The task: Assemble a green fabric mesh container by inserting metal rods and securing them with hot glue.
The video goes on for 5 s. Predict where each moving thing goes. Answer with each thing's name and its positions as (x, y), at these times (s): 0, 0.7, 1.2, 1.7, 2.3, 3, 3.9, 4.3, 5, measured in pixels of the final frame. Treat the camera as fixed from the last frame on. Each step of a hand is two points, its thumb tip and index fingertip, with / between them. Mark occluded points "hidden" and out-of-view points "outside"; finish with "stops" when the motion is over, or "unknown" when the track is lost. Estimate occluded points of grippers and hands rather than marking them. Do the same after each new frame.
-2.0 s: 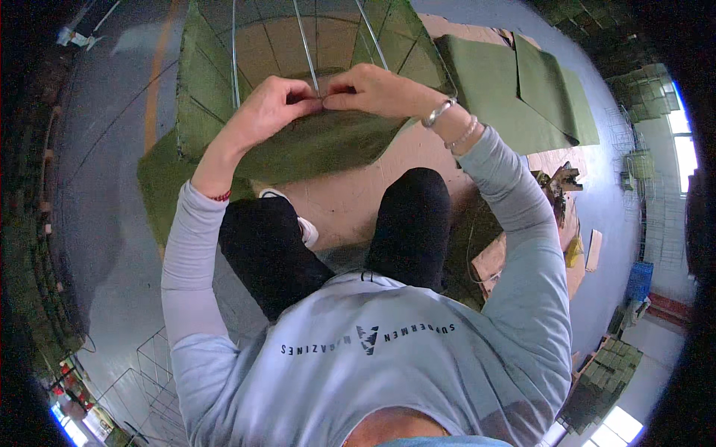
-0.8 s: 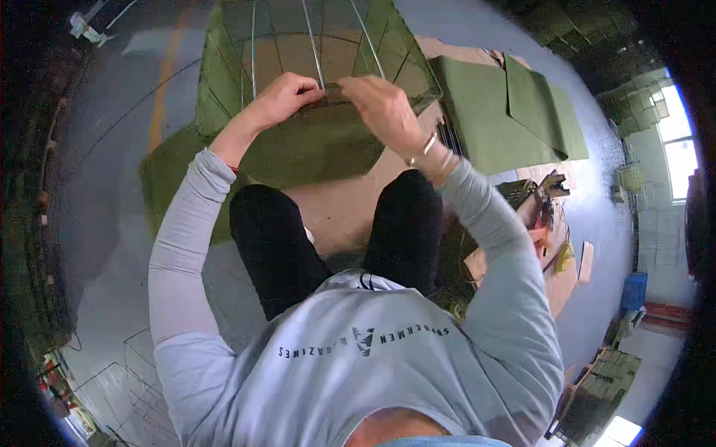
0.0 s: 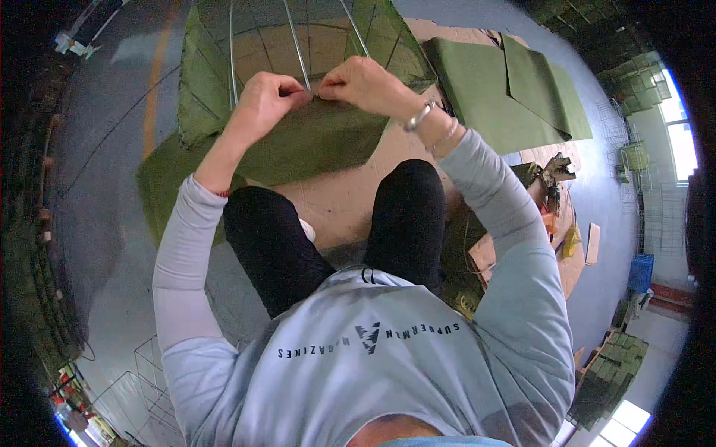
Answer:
green mesh container with wire frame: (302, 73) (298, 76) (299, 69) (304, 58) (297, 65) (302, 83) (292, 54) (314, 38) (330, 45)
left hand: (303, 95)/(302, 93) (283, 106)/(276, 101) (320, 103)/(320, 91) (344, 96)/(336, 92) (355, 91)/(347, 88) (327, 95)/(322, 89) (315, 106)/(311, 99) (296, 109)/(292, 105) (271, 95)/(269, 101)
right hand: (325, 90)/(325, 86) (308, 94)/(309, 87) (382, 81)/(381, 71) (364, 76)/(370, 68) (382, 85)/(390, 79) (362, 88)/(365, 78) (337, 104)/(335, 96) (322, 111)/(327, 111) (299, 109)/(302, 108)

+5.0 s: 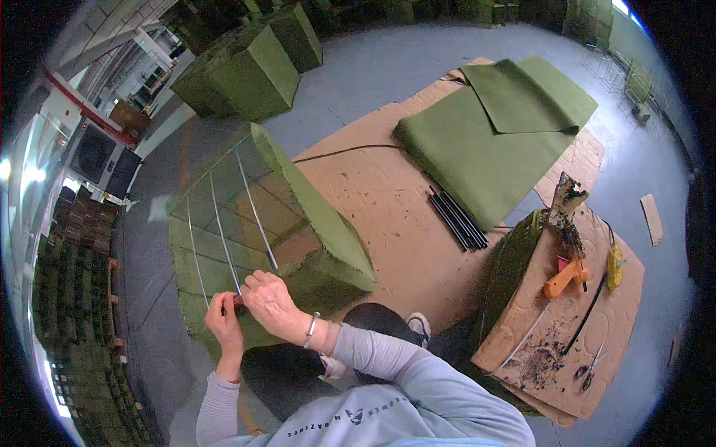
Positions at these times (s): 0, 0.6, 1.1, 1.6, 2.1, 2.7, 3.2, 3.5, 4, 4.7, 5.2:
green mesh container with wire frame: (257, 235) (234, 250) (229, 254) (228, 255) (233, 264) (229, 281) (235, 267) (234, 271) (240, 266) (237, 274) (256, 254)
left hand: (231, 295)/(233, 297) (248, 307)/(246, 299) (275, 328)/(271, 322) (265, 305)/(260, 304) (260, 301)/(254, 303) (238, 312)/(228, 306) (260, 293)/(254, 294) (255, 294)/(249, 293) (258, 288)/(252, 293) (234, 291)/(232, 285) (192, 267)/(184, 262)
right hand: (251, 302)/(252, 300) (265, 309)/(253, 300) (287, 322)/(280, 317) (275, 299)/(267, 292) (271, 297)/(263, 293) (278, 296)/(262, 286) (265, 286)/(264, 279) (259, 277)/(256, 269) (266, 280)/(272, 270) (279, 272)/(271, 262) (333, 200)/(341, 194)

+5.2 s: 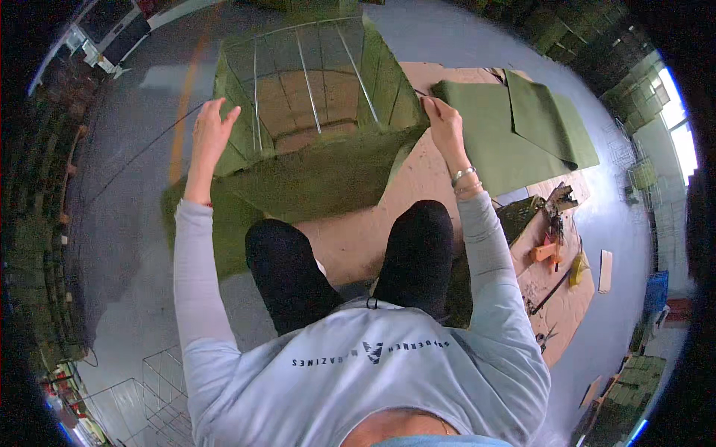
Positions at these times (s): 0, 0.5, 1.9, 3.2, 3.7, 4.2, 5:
green mesh container with wire frame: (315, 117) (320, 115) (310, 159) (332, 157) (335, 157) (345, 157) (332, 157)
left hand: (236, 105)/(223, 98) (261, 62)/(265, 73) (244, 94)/(257, 96) (289, 79)/(288, 89) (300, 73)/(296, 84) (333, 56)/(328, 69) (303, 56)/(311, 69)
right hand: (425, 100)/(428, 100) (403, 81)/(410, 85) (384, 192)/(383, 178) (425, 61)/(441, 40) (431, 71)/(441, 74) (350, 191)/(346, 180) (357, 201)/(356, 199)

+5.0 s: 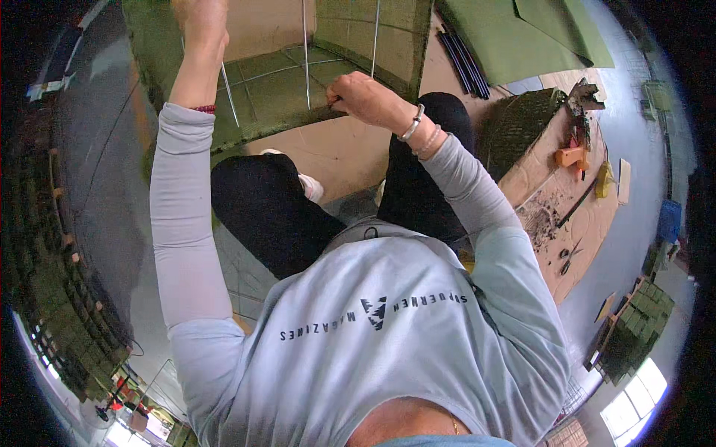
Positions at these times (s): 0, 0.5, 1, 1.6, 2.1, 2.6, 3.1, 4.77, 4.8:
green mesh container with wire frame: (285, 61) (271, 40) (287, 14) (272, 58) (273, 67) (283, 72) stops
orange hot glue gun: (573, 153) (573, 153) (573, 153) (579, 156) (515, 99) (429, 110) (420, 109) (485, 132) (468, 125)
left hand: outside (300, 45)/(296, 36) (312, 114)/(310, 110) (332, 126)/(331, 120) (330, 137)/(332, 126) (336, 142)/(336, 127) (336, 143)/(337, 131) (329, 148)/(330, 139) (330, 150)/(330, 140)
right hand: (334, 105)/(333, 103) (339, 107)/(341, 107) (499, 92)/(505, 88) (573, 152)/(571, 150) (505, 147)/(503, 122) (435, 158)/(422, 124) (431, 157)/(420, 129) (502, 188)/(489, 145) (484, 179)/(468, 139)

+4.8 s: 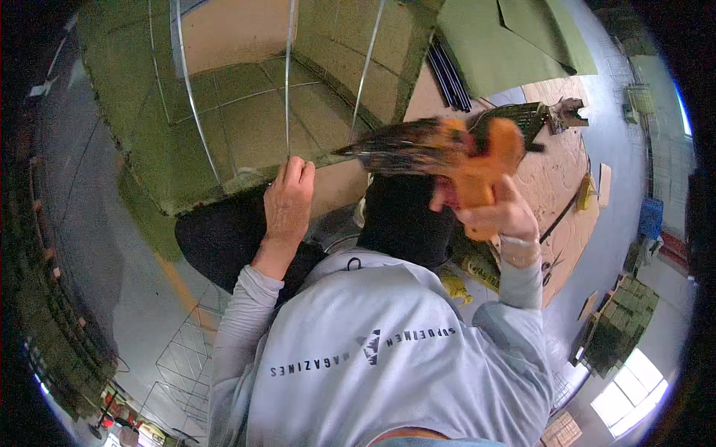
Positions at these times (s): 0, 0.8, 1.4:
green mesh container with wire frame: (255, 92) (258, 111) (257, 112)
orange hot glue gun: (453, 159) (369, 138) (387, 137)
right hand: (468, 217)/(453, 173) (385, 180)/(387, 167) (403, 180)/(391, 162)

